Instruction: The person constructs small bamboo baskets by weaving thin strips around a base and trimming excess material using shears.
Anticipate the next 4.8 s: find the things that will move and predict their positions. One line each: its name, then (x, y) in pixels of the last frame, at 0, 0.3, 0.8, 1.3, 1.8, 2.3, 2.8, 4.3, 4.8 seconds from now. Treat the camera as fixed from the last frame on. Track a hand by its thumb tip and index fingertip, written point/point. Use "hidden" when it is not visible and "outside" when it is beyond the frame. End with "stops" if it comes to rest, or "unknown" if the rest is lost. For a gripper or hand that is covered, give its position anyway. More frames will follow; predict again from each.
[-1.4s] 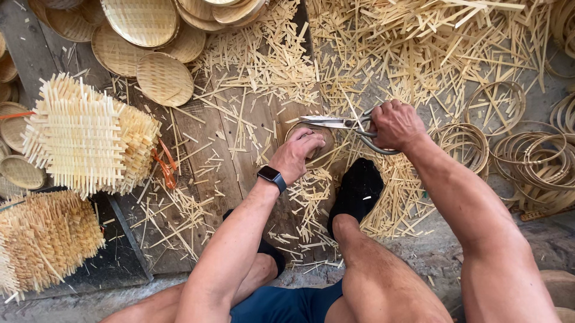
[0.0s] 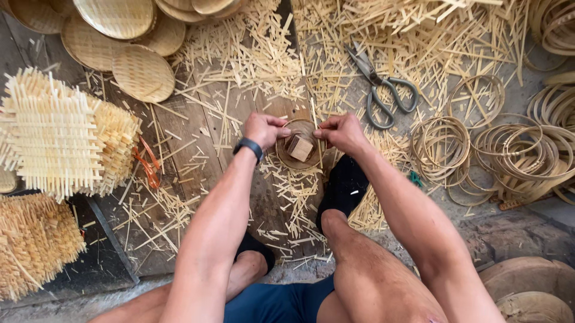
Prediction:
round wooden mold with block handle: (299, 145) (296, 141) (298, 141) (297, 139) (296, 135) (295, 141) (299, 147) (282, 132) (282, 125)
small round bamboo basket: (299, 144) (295, 140) (298, 140) (297, 138) (296, 135) (285, 135) (284, 139) hidden hidden
woven bamboo mat: (49, 135) (49, 135) (49, 135) (49, 135) (49, 135) (49, 135) (49, 135) (39, 133) outside
left hand: (288, 132)/(285, 123) (280, 151)/(268, 130) (283, 147)/(276, 131) (284, 145)/(274, 128) (284, 155)/(279, 151) (277, 151)/(271, 146) (272, 129)/(277, 123) (96, 143)/(61, 136) outside
right hand: (316, 134)/(318, 133) (322, 143)/(322, 143) (318, 138)/(319, 140) (321, 133)/(323, 135) (316, 143)/(320, 146) (315, 140)/(340, 117) (310, 145)/(309, 143) (296, 138)/(293, 137) (311, 133)/(309, 128)

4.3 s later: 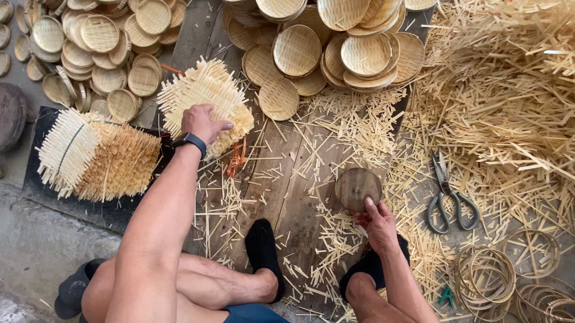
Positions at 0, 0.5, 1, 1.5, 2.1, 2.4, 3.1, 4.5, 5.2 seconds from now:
woven bamboo mat: (203, 100) (175, 41) (359, 191) (363, 193) (360, 191) (363, 191) stops
thin bamboo ring: hidden hidden hidden hidden hidden hidden (525, 306) (372, 281) (376, 195)
left hand: (231, 125)/(213, 109) (164, 58)/(166, 65) (358, 227)/(365, 217) (341, 189)/(337, 181) (343, 189)/(335, 176) (345, 188)/(337, 175) (328, 163)/(309, 153) (382, 173)/(379, 225) (347, 156)/(351, 167)
right hand: (368, 200)/(364, 199) (381, 202)/(379, 199) (386, 205)/(389, 206) (389, 207)/(397, 210) (386, 206)/(393, 209) (390, 206)/(398, 204) (520, 295)/(534, 308) (390, 237)/(388, 230) (431, 187)/(409, 196)

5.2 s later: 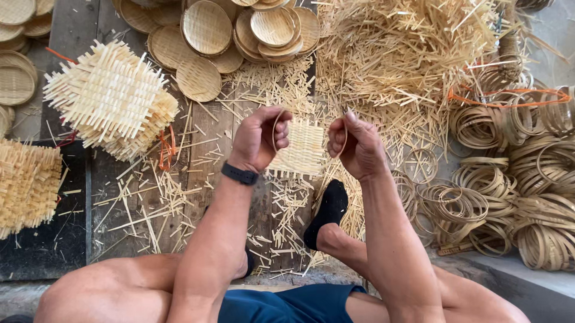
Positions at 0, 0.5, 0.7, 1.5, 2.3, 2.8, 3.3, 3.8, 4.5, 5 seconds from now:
metal shears: (359, 131) (359, 131) (359, 131) (359, 131) (359, 131) (359, 131) (359, 131) (359, 131) (359, 131) (354, 142)
woven bamboo mat: (299, 149) (299, 149) (299, 149) (299, 149) (299, 149) (299, 149) (300, 146) (297, 144) (305, 136) (303, 152)
thin bamboo ring: (310, 134) (299, 142) (293, 136) (291, 150) (290, 152) (289, 151) (297, 151) (294, 148) (297, 144) (297, 154)
left hand: (277, 104)/(283, 115) (281, 116)/(271, 130) (270, 120)/(268, 127) (271, 146)/(268, 142) (270, 148)/(266, 142) (270, 146)/(266, 141) (306, 131)/(302, 130) (300, 125)/(299, 126) (300, 140)/(304, 125) (296, 170)/(290, 148)
right hand: (350, 114)/(335, 128) (325, 126)/(323, 141) (317, 138)/(317, 142) (311, 151)/(314, 148) (309, 152)/(313, 150) (310, 152)/(313, 149) (287, 166)/(283, 179) (304, 158)/(299, 168) (386, 116)/(385, 131) (367, 165)/(376, 155)

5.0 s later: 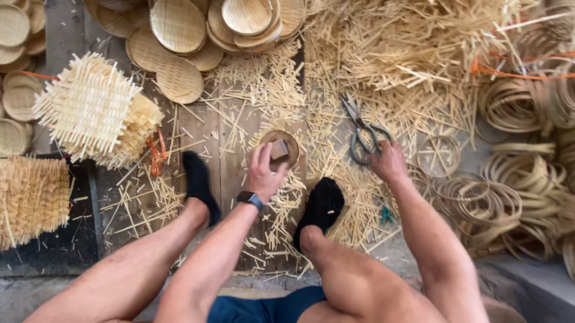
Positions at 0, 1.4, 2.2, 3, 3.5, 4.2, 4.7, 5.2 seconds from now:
metal shears: (361, 127) (332, 148) (331, 147) (331, 153) (323, 149) (330, 150) (327, 150) (351, 143)
round wooden mold with block handle: (279, 150) (293, 144) (288, 145) (287, 147) (287, 149) (286, 151) (288, 155) (290, 158)
woven bamboo mat: (279, 150) (291, 132) (289, 136) (287, 142) (288, 144) (286, 149) (289, 153) (290, 158)
thin bamboo ring: (279, 150) (291, 143) (288, 145) (287, 147) (287, 149) (286, 151) (288, 154) (290, 157)
left hand: (281, 167)/(270, 144) (294, 156)/(289, 132) (298, 159)/(302, 139) (291, 164)/(296, 143) (292, 161)/(296, 143) (294, 164)/(292, 143) (291, 166)/(290, 143) (289, 173)/(298, 149)
right hand: (370, 154)/(381, 141) (347, 156)/(356, 149) (344, 152)/(356, 147) (335, 165)/(357, 154) (330, 160)/(348, 150) (345, 154)/(357, 148) (332, 157)/(350, 143) (351, 156)/(373, 147)

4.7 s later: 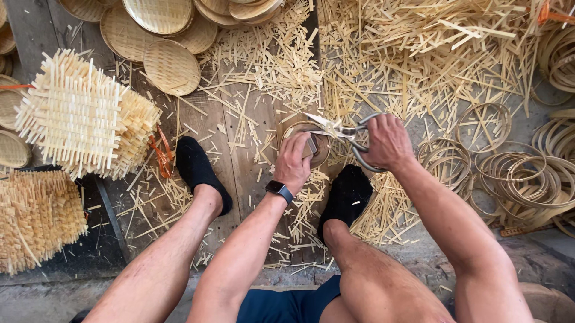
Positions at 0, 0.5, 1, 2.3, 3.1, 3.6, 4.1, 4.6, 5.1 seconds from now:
metal shears: (348, 133) (375, 121) (386, 104) stops
round wooden mold with block handle: (305, 145) (308, 148) (312, 150) (313, 156) (336, 153) (291, 161) (281, 146) (274, 150) hidden
woven bamboo mat: (305, 142) (307, 146) (310, 149) (311, 151) outside hidden hidden hidden hidden
thin bamboo ring: (305, 144) (307, 147) (310, 149) (311, 151) outside hidden hidden hidden hidden
woven bamboo mat: (72, 111) (72, 111) (72, 111) (72, 111) (72, 111) (72, 111) (68, 110) (198, 99) (296, 137)
woven bamboo mat: hidden hidden hidden hidden hidden hidden hidden (138, 46) (249, 50)
left hand: (309, 156)/(307, 132) (307, 164)/(316, 138) (299, 142)/(293, 130) (298, 154)/(296, 148) outside (288, 139)/(295, 141) (116, 134)/(76, 105) (226, 147)/(234, 123) (271, 147)/(248, 135)
right hand: (355, 143)/(376, 125) (376, 138)/(402, 127) (330, 140)/(331, 139) (333, 149)/(338, 148) (358, 140)/(350, 149) (321, 145)/(305, 146) (312, 144)/(308, 145) (341, 133)/(323, 134) (317, 143)/(323, 138)

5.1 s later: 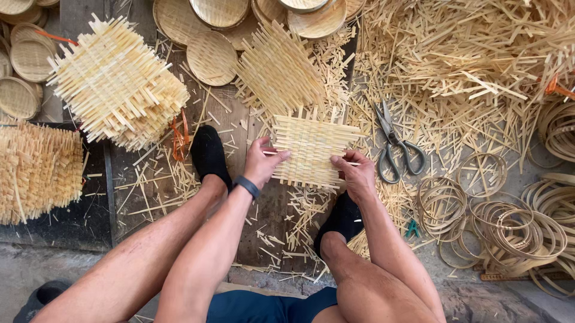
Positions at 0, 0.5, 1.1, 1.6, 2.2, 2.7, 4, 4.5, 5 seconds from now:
woven bamboo mat: (313, 151) (315, 151) (324, 142) (331, 155) stops
thin bamboo ring: hidden hidden hidden hidden (457, 209) (492, 220) (334, 212) (338, 171) (329, 167)
left hand: (287, 155)/(266, 139) (289, 154)/(285, 147) (297, 146)/(288, 134) (272, 119)/(239, 106) (274, 127)/(253, 110) (335, 158)/(335, 147) (326, 119)/(328, 161) (319, 116)/(319, 133) (310, 112)/(296, 132)
right hand: (333, 159)/(337, 156) (334, 159)/(338, 154) (424, 158)/(429, 158) (474, 180)/(476, 177) (444, 220)/(449, 223) (538, 233)/(524, 229) (333, 158)/(337, 143) (377, 128)/(358, 142) (360, 127)/(372, 157)

